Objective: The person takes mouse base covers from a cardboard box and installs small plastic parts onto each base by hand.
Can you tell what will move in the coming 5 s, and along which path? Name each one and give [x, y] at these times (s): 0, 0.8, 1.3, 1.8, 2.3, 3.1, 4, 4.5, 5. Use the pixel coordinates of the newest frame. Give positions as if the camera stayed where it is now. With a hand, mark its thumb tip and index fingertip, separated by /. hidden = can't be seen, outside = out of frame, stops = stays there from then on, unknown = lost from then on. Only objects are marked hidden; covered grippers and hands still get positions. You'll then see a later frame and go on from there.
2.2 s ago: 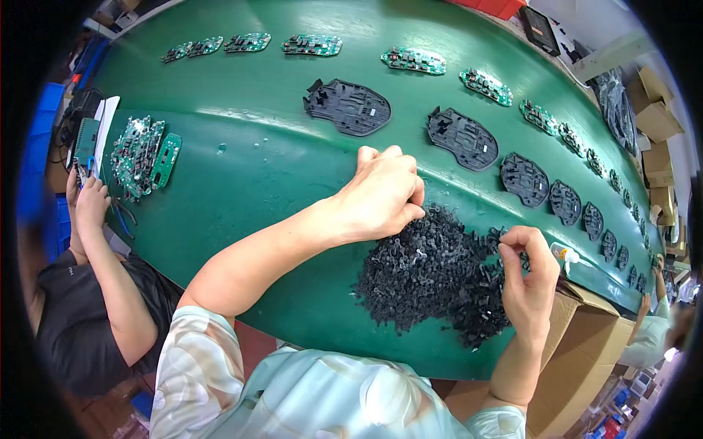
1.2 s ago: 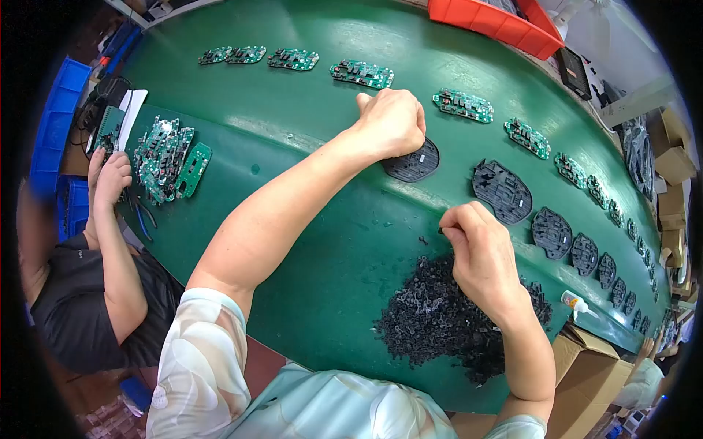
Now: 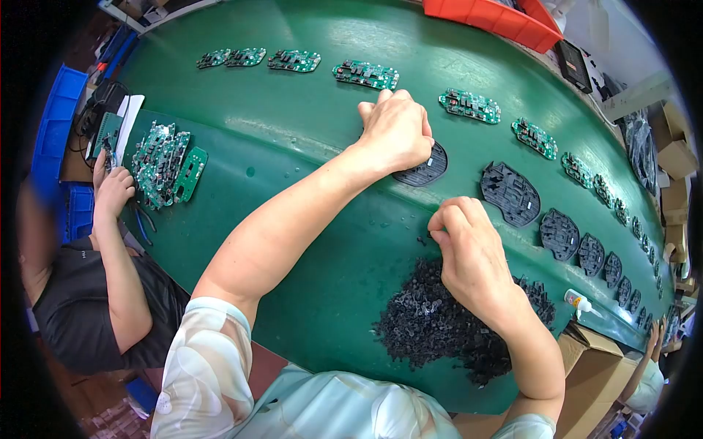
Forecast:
black mouse base cover: [414, 159] [423, 166] [420, 166] [409, 163] [419, 164] [503, 195] stops
small black plastic part: [429, 232] [440, 230] [458, 226] [444, 158] hidden hidden hidden hidden hidden
left hand: [425, 145]/[418, 141] [433, 149]/[427, 142] [414, 155]/[428, 155] [385, 148]/[401, 128] [367, 182]/[376, 160] [387, 242]/[402, 221] [459, 202]/[482, 177] [467, 437]/[501, 425] [470, 416]/[488, 413]
right hand: [446, 238]/[441, 229] [455, 232]/[452, 223] [469, 226]/[470, 218] [453, 159]/[451, 155] [432, 150]/[444, 135] [537, 209]/[536, 197] [596, 368]/[599, 363] [512, 394]/[529, 389] [549, 320]/[560, 324]

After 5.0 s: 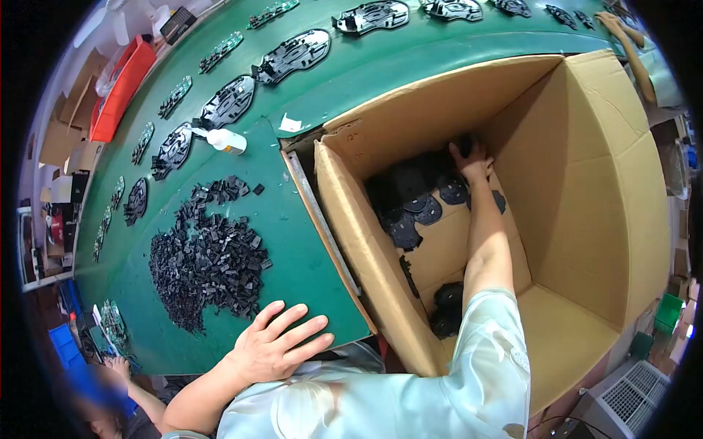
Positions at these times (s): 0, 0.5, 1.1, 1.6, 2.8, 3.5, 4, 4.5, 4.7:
black mouse base cover: hidden hidden hidden hidden [104, 301] [120, 290] [140, 273] [116, 266] [121, 220]
black mouse base cover: hidden hidden hidden hidden [127, 330] [141, 314] stops
black mouse base cover: hidden hidden hidden hidden [129, 325] [153, 328] stops
left hand: [305, 351]/[327, 337] [305, 348]/[327, 336] [299, 343]/[324, 332] [301, 356]/[323, 338] [117, 333]/[107, 314] [130, 323]/[123, 308] [128, 265]/[124, 248] [101, 258]/[101, 249] [110, 226]/[110, 220]
right hand: [446, 148]/[474, 136] [423, 165]/[438, 176] [377, 200]/[392, 172] [394, 216]/[414, 197] [108, 331]/[110, 310] [118, 305]/[137, 303] [116, 274]/[125, 271] [136, 254]/[136, 247] [142, 262]/[142, 253]

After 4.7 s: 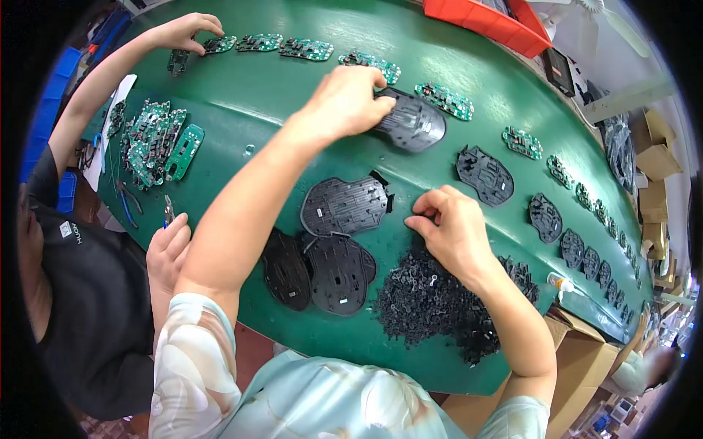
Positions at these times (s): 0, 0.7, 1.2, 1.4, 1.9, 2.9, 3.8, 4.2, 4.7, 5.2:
black mouse base cover: [409, 121] [411, 148] [422, 160] [422, 160] [422, 160] [429, 164] [431, 158] [431, 158] [435, 159] [438, 160]
black mouse base cover: [346, 205] [346, 205] [346, 205] [346, 205] [346, 205] [346, 205] [363, 203] [342, 187] [363, 127] [375, 128]
left hand: [392, 102]/[379, 83] [411, 129]/[411, 111] [437, 146]/[440, 139] [430, 143]/[430, 137] [425, 140]/[429, 143] [440, 148]/[441, 141] [380, 213]/[395, 193] [367, 152]/[366, 142] [348, 89]/[338, 89] [372, 90]/[347, 86]
right hand: [412, 221]/[421, 213] [451, 179]/[443, 165] [450, 148]/[450, 127] [456, 146]/[463, 126] [456, 155]/[463, 137] [459, 151]/[458, 142] [500, 255]/[504, 251] [475, 190]/[477, 188] [449, 150]/[463, 135] [461, 152]/[463, 146]

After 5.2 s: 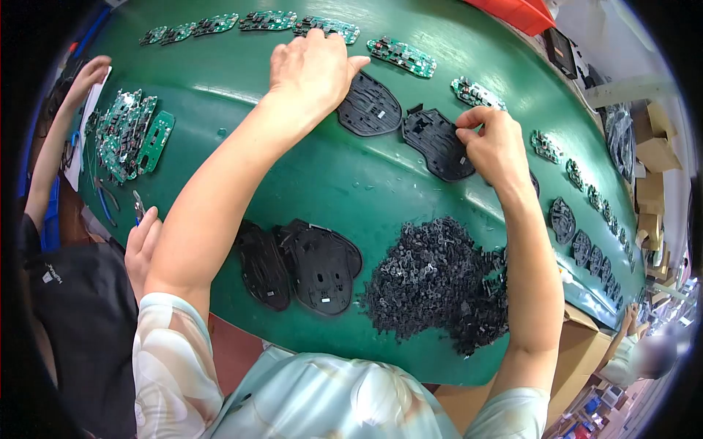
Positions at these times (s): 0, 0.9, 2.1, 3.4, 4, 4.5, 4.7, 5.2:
black mouse base cover: [438, 143] [472, 161] stops
black mouse base cover: [365, 104] [376, 110] [376, 110] [396, 121] [398, 128] [406, 128] stops
left hand: [362, 61]/[332, 57] [410, 218]/[429, 220] [418, 195]/[421, 189] [376, 111]/[372, 109] [398, 103]/[403, 106] [409, 111]/[408, 99] [410, 112]/[408, 102] [387, 171]/[382, 150]
right hand: [464, 133]/[466, 127] [502, 231]/[504, 224] [434, 199]/[443, 192] [393, 139]/[426, 85] [412, 146]/[435, 95] [457, 116]/[474, 86] [502, 130]/[516, 108] [524, 258]/[529, 253]

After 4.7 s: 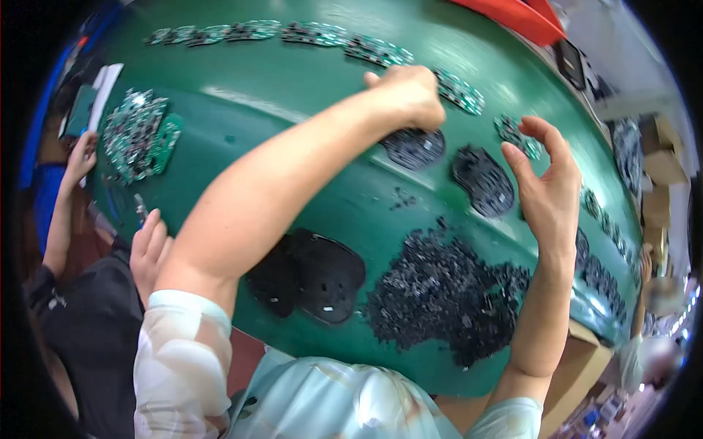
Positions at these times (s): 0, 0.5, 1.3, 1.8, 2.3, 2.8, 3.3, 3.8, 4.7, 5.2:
black mouse base cover: [412, 144] [412, 144] [412, 144] [412, 144] [420, 143] [425, 146] [446, 156] stops
black mouse base cover: [326, 278] [326, 278] [325, 288] [318, 273] [336, 89] [354, 101] [380, 120] stops
left hand: [419, 124]/[417, 114] [393, 187]/[389, 166] [327, 308]/[349, 264] [310, 269]/[320, 231] [315, 76]/[306, 57] [329, 89]/[329, 67] [388, 184]/[397, 177] [388, 191]/[392, 189] [387, 104]/[387, 97] [389, 109]/[391, 102]
right hand: [511, 146]/[525, 124] [527, 274]/[532, 269] [521, 278]/[524, 269] [510, 240]/[509, 236] [450, 131]/[444, 125] [444, 132]/[451, 126] [464, 137]/[461, 130] [504, 214]/[507, 207] [491, 255]/[496, 244] [488, 257]/[493, 243]

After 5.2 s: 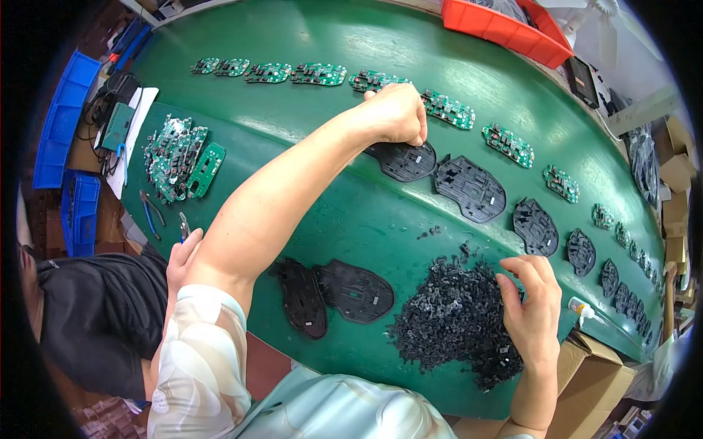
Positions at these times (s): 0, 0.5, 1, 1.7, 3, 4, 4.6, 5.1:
black mouse base cover: [402, 155] [402, 155] [402, 155] [421, 163] [424, 167] [424, 167] [436, 168] [437, 170]
black mouse base cover: [355, 291] [355, 291] [355, 291] [355, 291] [355, 291] [362, 202] [333, 177] [359, 157]
left hand: [414, 144]/[416, 137] [413, 142]/[413, 135] [422, 151]/[421, 139] [404, 145]/[429, 152] [328, 321]/[364, 285] [381, 195]/[346, 161] [350, 215]/[322, 167] [328, 178]/[359, 138]
right hand: [506, 278]/[510, 266] [509, 279]/[512, 265] [517, 278]/[520, 266] [529, 295]/[536, 285] [562, 295]/[563, 288] [475, 180]/[467, 169] [450, 157]/[462, 149] [464, 158]/[464, 152]

